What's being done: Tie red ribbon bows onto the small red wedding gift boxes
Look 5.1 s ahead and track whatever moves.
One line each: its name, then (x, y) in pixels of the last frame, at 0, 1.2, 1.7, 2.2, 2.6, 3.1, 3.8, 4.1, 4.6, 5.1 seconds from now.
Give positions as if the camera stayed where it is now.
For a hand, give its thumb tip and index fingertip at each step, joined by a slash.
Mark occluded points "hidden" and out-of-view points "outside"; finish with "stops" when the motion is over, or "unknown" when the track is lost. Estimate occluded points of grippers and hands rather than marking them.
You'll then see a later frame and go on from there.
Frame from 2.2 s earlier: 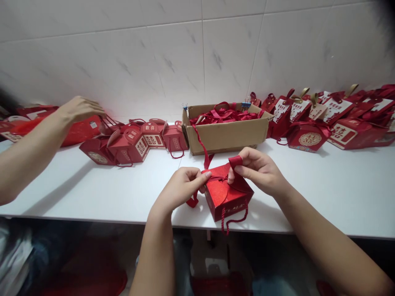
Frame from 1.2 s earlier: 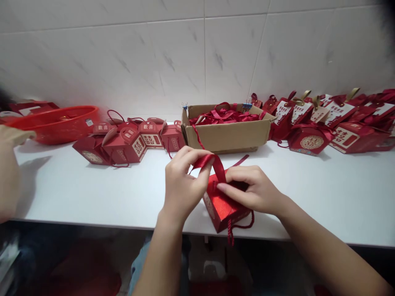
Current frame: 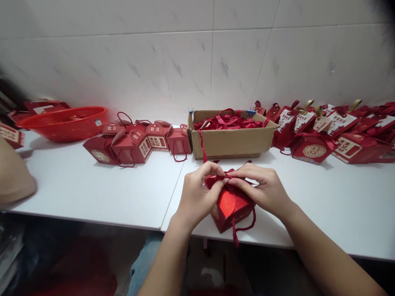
small red gift box with cord handles: (231, 204) (225, 200) (224, 201) (223, 203) stops
left hand: (222, 178)/(224, 178) (219, 183)/(223, 181) (215, 181)/(218, 183) (216, 184)/(219, 186) (219, 179)/(219, 183) (221, 176)/(220, 175) (225, 177)/(214, 168) (222, 176)/(213, 167) (221, 181)/(218, 183) (215, 180)/(221, 180)
right hand: (232, 180)/(228, 180) (229, 185)/(225, 197) (234, 180)/(223, 170) (236, 189)/(234, 181) (227, 185)/(226, 187) (229, 183)/(224, 183) (225, 182)/(223, 176) (225, 179)/(224, 172) (226, 177)/(226, 171) (235, 180)/(229, 167)

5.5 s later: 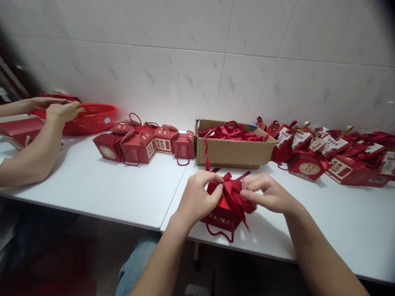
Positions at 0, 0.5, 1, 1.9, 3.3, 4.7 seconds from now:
red satin ribbon: (230, 189) (228, 189) (222, 193) (222, 194) (224, 193) (229, 191)
left hand: (219, 185)/(225, 186) (219, 184)/(227, 185) (218, 182)/(224, 180) (224, 182)/(222, 187) (222, 187)/(226, 193) (228, 187)/(213, 196)
right hand: (239, 192)/(256, 207) (236, 183)/(226, 181) (239, 187)/(222, 194) (238, 188)/(222, 198) (236, 192)/(220, 203) (242, 182)/(238, 184)

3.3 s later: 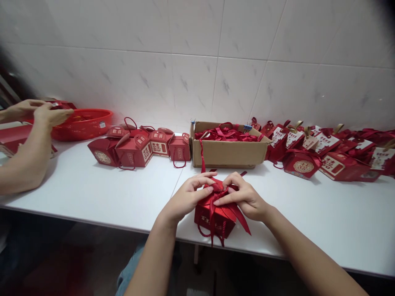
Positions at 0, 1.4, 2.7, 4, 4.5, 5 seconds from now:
left hand: (215, 188)/(220, 194) (222, 188)/(207, 197) (219, 192)/(215, 192) (220, 192)/(219, 194) (217, 190)/(217, 194) (216, 189)/(214, 192)
right hand: (230, 192)/(215, 205) (236, 182)/(232, 185) (227, 209)/(223, 203) (219, 217)/(216, 218) (223, 221)/(221, 225) (243, 204)/(239, 185)

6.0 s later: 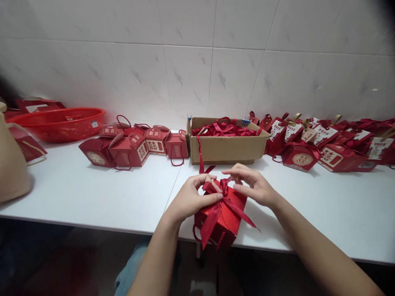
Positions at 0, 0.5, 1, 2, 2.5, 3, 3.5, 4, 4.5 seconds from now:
small red gift box with cord handles: (221, 215) (224, 217) (226, 219) (239, 224) (293, 178) (300, 160) (297, 153) stops
red satin ribbon: (222, 199) (226, 198) (227, 199) (240, 199) (295, 166) (303, 151) (299, 144) stops
red gift box with bow and gold emblem: (301, 156) (301, 156) (301, 156) (301, 156) (301, 156) (318, 156) (341, 156) (335, 156) (335, 156)
left hand: (223, 195)/(212, 196) (227, 194)/(214, 199) (227, 197)/(210, 201) (240, 194)/(230, 193) (227, 178)/(213, 166) (229, 181)/(217, 169) (196, 174)/(190, 164) (178, 174)/(171, 162) (181, 171)/(176, 165)
right hand: (233, 185)/(224, 177) (231, 187)/(233, 186) (238, 188)/(244, 185) (260, 254)/(261, 190) (282, 190)/(291, 174) (288, 165)/(324, 158) (302, 162)/(326, 161) (294, 170)/(294, 167) (294, 168)/(294, 166)

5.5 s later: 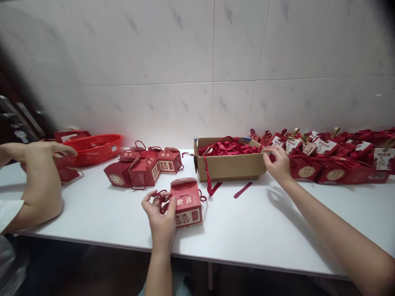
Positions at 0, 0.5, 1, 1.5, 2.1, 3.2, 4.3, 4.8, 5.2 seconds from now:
small red gift box with cord handles: (186, 204) (207, 201) (210, 202) (210, 202) (211, 202) (215, 201) (219, 211) stops
red satin ribbon: hidden hidden hidden (236, 146) (244, 132) (235, 237) (242, 211) (239, 208) (238, 208)
left hand: (174, 196)/(158, 193) (204, 205)/(192, 188) (205, 207)/(196, 191) (207, 206)/(199, 196) (207, 207)/(199, 196) (229, 232)/(223, 247) (209, 199)/(216, 193) (215, 201)/(224, 192) (215, 200)/(220, 197)
right hand: (266, 154)/(262, 153) (226, 162)/(227, 160) (228, 156)/(228, 157) (232, 153)/(231, 140) (239, 130)/(238, 136) (237, 241)/(235, 243) (233, 199)/(240, 207) (231, 196)/(229, 203) (229, 198)/(231, 205)

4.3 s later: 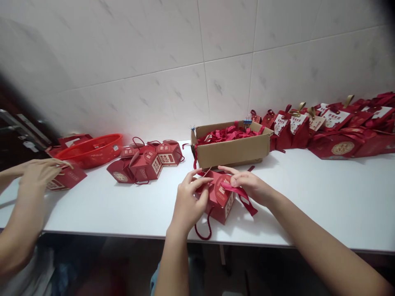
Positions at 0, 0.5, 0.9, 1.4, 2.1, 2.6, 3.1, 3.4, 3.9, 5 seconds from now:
small red gift box with cord handles: (217, 197) (220, 199) (220, 199) (217, 202) (210, 204) (211, 207) (212, 210) (213, 211) (208, 206) (208, 206)
red satin ribbon: (241, 196) (238, 193) (236, 193) (222, 184) (212, 183) (209, 185) (206, 183) (202, 180) (184, 183) (208, 178)
left hand: (206, 186)/(214, 180) (213, 188)/(221, 179) (214, 187)/(219, 184) (203, 177)/(205, 175) (196, 179)/(198, 180) (199, 182)/(200, 178) (199, 179)/(200, 182) (201, 179)/(198, 186) (137, 179)/(138, 181) (194, 172)/(198, 182)
right hand: (231, 184)/(238, 192) (229, 182)/(227, 189) (226, 184)/(230, 190) (211, 176)/(212, 174) (207, 179)/(214, 185) (208, 183)/(214, 191) (206, 183)/(211, 190) (204, 182)/(206, 186) (240, 196)/(236, 208) (217, 137)/(218, 140)

